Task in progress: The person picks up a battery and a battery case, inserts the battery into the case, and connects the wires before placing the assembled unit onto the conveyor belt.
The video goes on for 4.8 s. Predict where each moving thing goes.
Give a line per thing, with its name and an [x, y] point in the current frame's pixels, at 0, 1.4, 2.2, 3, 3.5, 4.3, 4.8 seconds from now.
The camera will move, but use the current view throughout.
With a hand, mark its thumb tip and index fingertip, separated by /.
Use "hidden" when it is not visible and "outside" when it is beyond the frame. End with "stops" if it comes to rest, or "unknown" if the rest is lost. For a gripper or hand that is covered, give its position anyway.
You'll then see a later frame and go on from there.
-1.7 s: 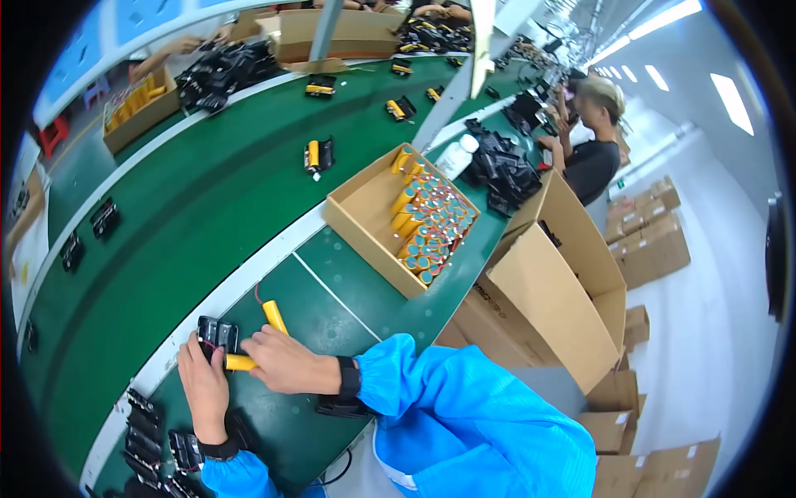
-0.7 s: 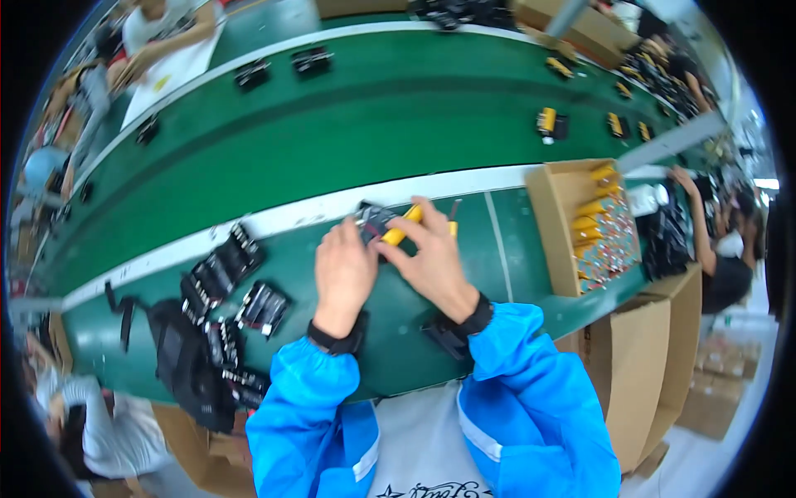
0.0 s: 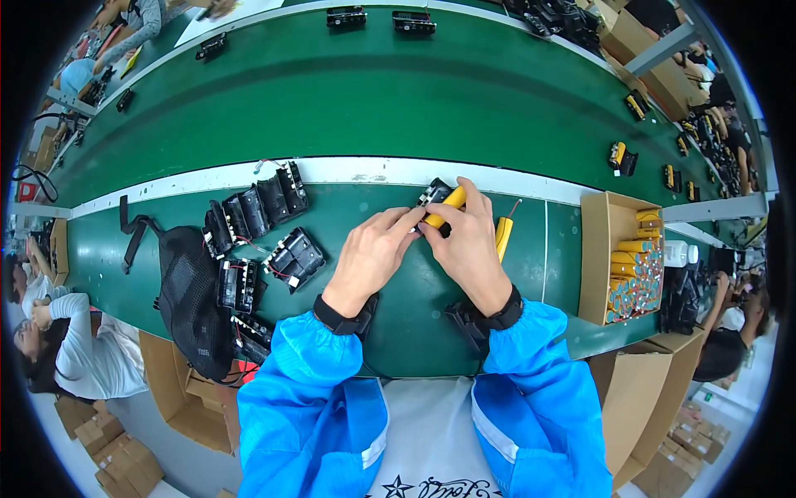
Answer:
black battery case: [435, 199] [423, 219] [550, 130] [577, 139] stops
yellow battery with wires: [446, 207] [422, 207] [544, 112] [573, 132] stops
black battery case: [346, 17] [346, 17] [346, 17] [406, 18] [457, 204] [474, 228] [463, 230]
yellow battery with wires: [502, 238] [502, 238] [513, 216] [514, 224] [520, 228] [500, 258] [485, 277]
left hand: [414, 236]/[425, 207] [440, 219]/[424, 199] [508, 132]/[484, 120] [381, 36]/[382, 22] [406, 193]/[439, 186] [488, 280]/[488, 271] [455, 248]/[440, 201]
right hand: [429, 226]/[430, 204] [438, 233]/[446, 192] [512, 209]/[516, 186] [521, 210]/[512, 198] [530, 200]/[515, 195] [500, 278]/[488, 278] [478, 242]/[471, 241]

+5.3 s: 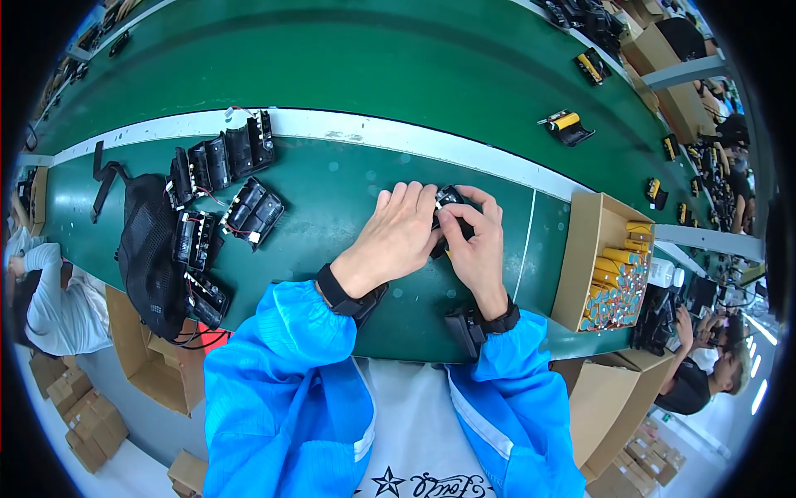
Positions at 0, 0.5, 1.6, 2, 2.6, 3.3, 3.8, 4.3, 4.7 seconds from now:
black battery case: [450, 212] [449, 208] [449, 224] [448, 218] [441, 217] [446, 212] [450, 216] [478, 221] [502, 107]
yellow battery with wires: [446, 248] [452, 273] [477, 245] [482, 226] [457, 225] [452, 218] [462, 213] [475, 208] [497, 95]
left hand: [429, 232]/[433, 188] [430, 230]/[433, 204] [434, 236]/[428, 191] [431, 236]/[424, 190] [405, 255]/[422, 217] [401, 241]/[419, 224] [430, 225]/[418, 205] [447, 223]/[427, 197] [483, 75]/[469, 71]
right hand: [443, 217]/[444, 208] [441, 214]/[440, 209] [477, 257]/[481, 234] [454, 247]/[467, 221] [428, 242]/[434, 218] [421, 242]/[434, 211] [422, 238]/[450, 201] [591, 288]/[597, 284] [659, 365]/[659, 350]

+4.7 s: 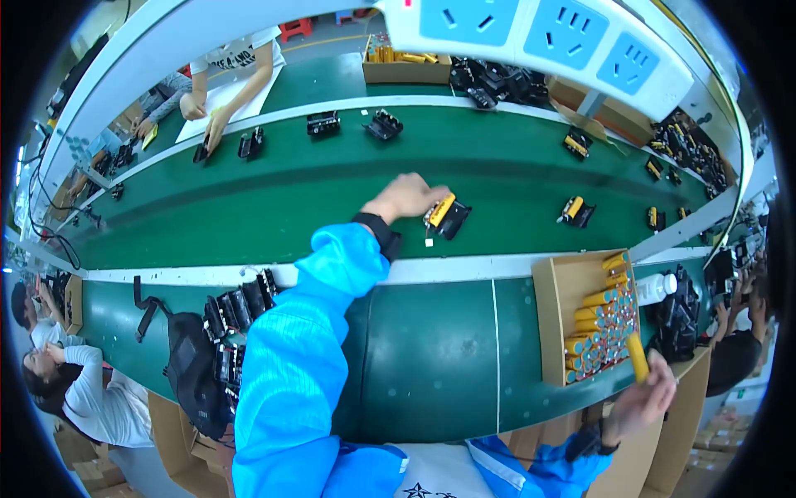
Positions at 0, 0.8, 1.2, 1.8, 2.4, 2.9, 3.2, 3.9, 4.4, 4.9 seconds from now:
black battery case: [449, 218] [425, 237] stops
yellow battery with wires: [442, 209] [423, 229] stops
black battery case: [383, 124] [400, 279] [407, 318] [405, 316] [407, 320] [406, 319] [408, 319] [406, 325] [406, 326] [399, 318]
yellow battery with wires: [637, 356] [459, 359] [428, 377] [408, 358] [420, 362] [419, 361] [420, 359] [438, 341] [432, 319] [410, 326]
left hand: [431, 192]/[421, 191] [397, 302]/[397, 299] [418, 342]/[414, 336] [397, 333]/[389, 300] [396, 334]/[389, 303] [394, 333]/[389, 304] [400, 329]/[390, 311] [397, 333]/[384, 315] [402, 336]/[387, 323] [385, 347]/[384, 312]
right hand: [661, 380]/[657, 366] [470, 321]/[462, 327] [426, 341]/[420, 346] [410, 324]/[406, 324] [406, 316]/[407, 314] [404, 317]/[404, 315] [405, 312]/[405, 310] [439, 351]/[433, 331] [423, 336]/[427, 311] [405, 348]/[393, 326]

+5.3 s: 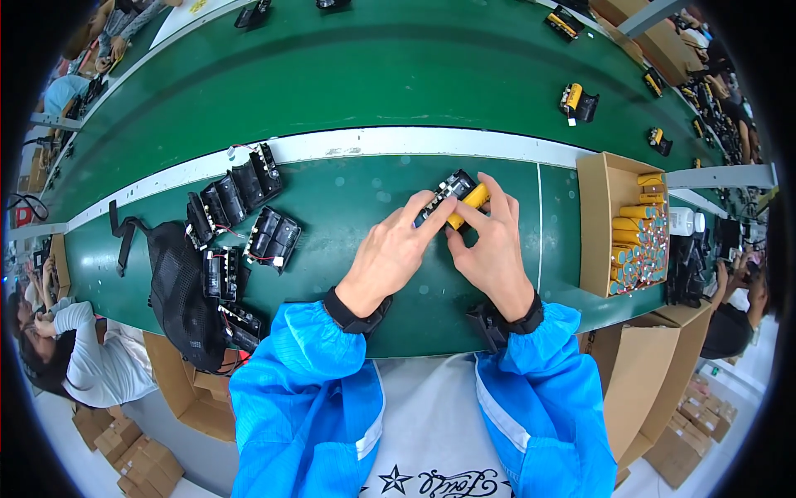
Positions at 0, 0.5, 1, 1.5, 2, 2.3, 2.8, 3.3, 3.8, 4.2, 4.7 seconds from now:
black battery case: [450, 197] [441, 193] [457, 194] [459, 195] [468, 200] [489, 204] [496, 196] [494, 187] [509, 208] [525, 126] [518, 75]
yellow battery with wires: [468, 205] [452, 199] [463, 191] [461, 193] [469, 194] [489, 200] [495, 192] [498, 192] [507, 195] [523, 109] [514, 69]
black battery case: [252, 14] [252, 14] [252, 14] [252, 14] [252, 14] [252, 14] [252, 14] [252, 14] [252, 14] [252, 14] outside
left hand: [424, 234]/[450, 201] [412, 231]/[431, 202] [417, 231]/[428, 198] [429, 210]/[421, 195] [427, 208]/[417, 193] [427, 212]/[418, 197] [425, 210]/[421, 190] [429, 213]/[419, 182] [436, 205]/[427, 173] [484, 131]/[465, 106] outside
right hand: [455, 233]/[453, 202] [442, 228]/[444, 196] [431, 219]/[461, 176] [431, 219]/[461, 176] [429, 221]/[459, 173] [428, 223]/[463, 174] [428, 229]/[460, 173] [424, 231]/[462, 179] [625, 247]/[627, 233] [624, 270]/[624, 272] [660, 298]/[650, 294]

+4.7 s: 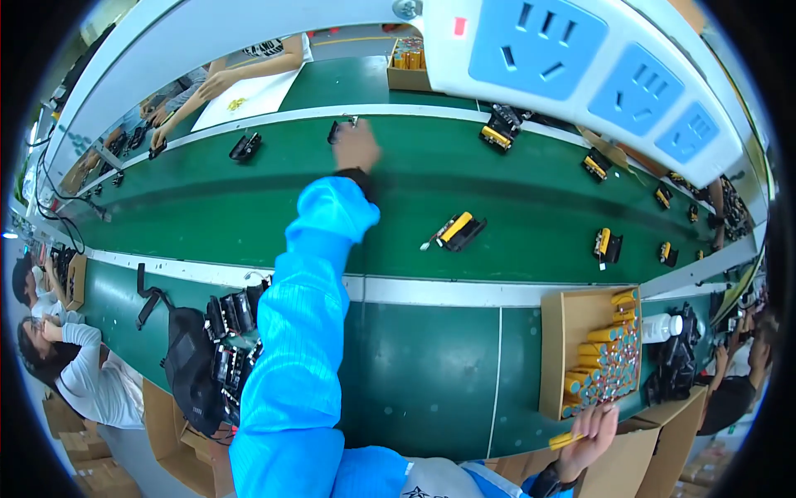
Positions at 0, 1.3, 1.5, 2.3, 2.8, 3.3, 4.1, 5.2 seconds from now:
black battery case: [342, 129] [400, 360] [385, 361] [375, 352] [367, 350] [370, 359] [361, 349] [364, 342]
yellow battery with wires: [567, 438] [409, 405] [400, 389] [403, 382] [398, 376] [439, 349] [392, 351] [378, 341]
left hand: [379, 141]/[377, 139] [415, 341]/[405, 319] [415, 345]/[407, 321] [416, 340]/[407, 328] [412, 343]/[402, 329] [419, 354]/[407, 333] [411, 355]/[401, 330] [383, 351]/[390, 340]
right hand: [619, 416]/[608, 414] [438, 348]/[430, 351] [426, 337]/[424, 334] [422, 328]/[422, 326] [430, 375]/[439, 350] [470, 349]/[467, 329] [415, 352]/[425, 333] [400, 349]/[412, 325]

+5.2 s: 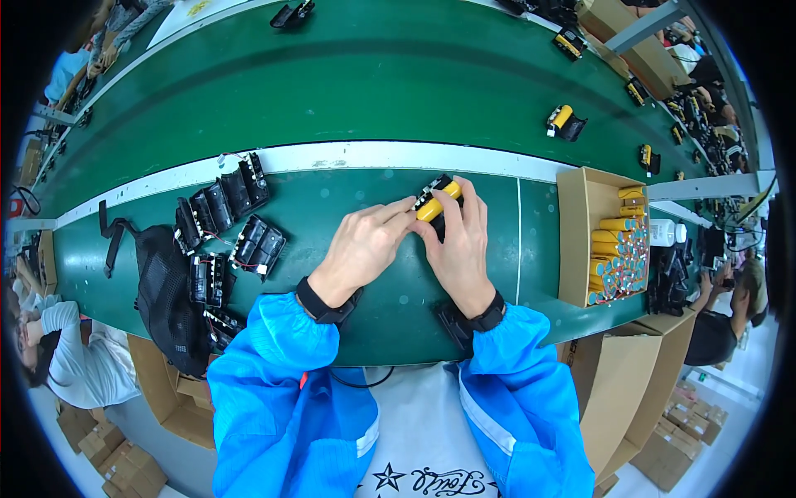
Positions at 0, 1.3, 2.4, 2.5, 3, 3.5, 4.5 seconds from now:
black battery case: [434, 199] [487, 127] [510, 108] stops
yellow battery with wires: [438, 202] [481, 111] [504, 100] stops
black battery case: [292, 15] [292, 15] [426, 167] [429, 180] [459, 227] [442, 222] [439, 217]
yellow battery with wires: hidden hidden [495, 258] [493, 258] [471, 280] [451, 260] [458, 266]
left hand: [403, 227]/[411, 213] [468, 135]/[446, 119] [412, 191]/[407, 186] [423, 214]/[416, 208] [437, 235]/[435, 192] [435, 224]/[426, 195] [425, 230]/[427, 199]
right hand: [421, 224]/[436, 193] [589, 280]/[596, 262] [510, 218]/[485, 232] [506, 216]/[482, 230] [477, 233]/[468, 237] [450, 210]/[453, 207] [443, 216]/[442, 215]

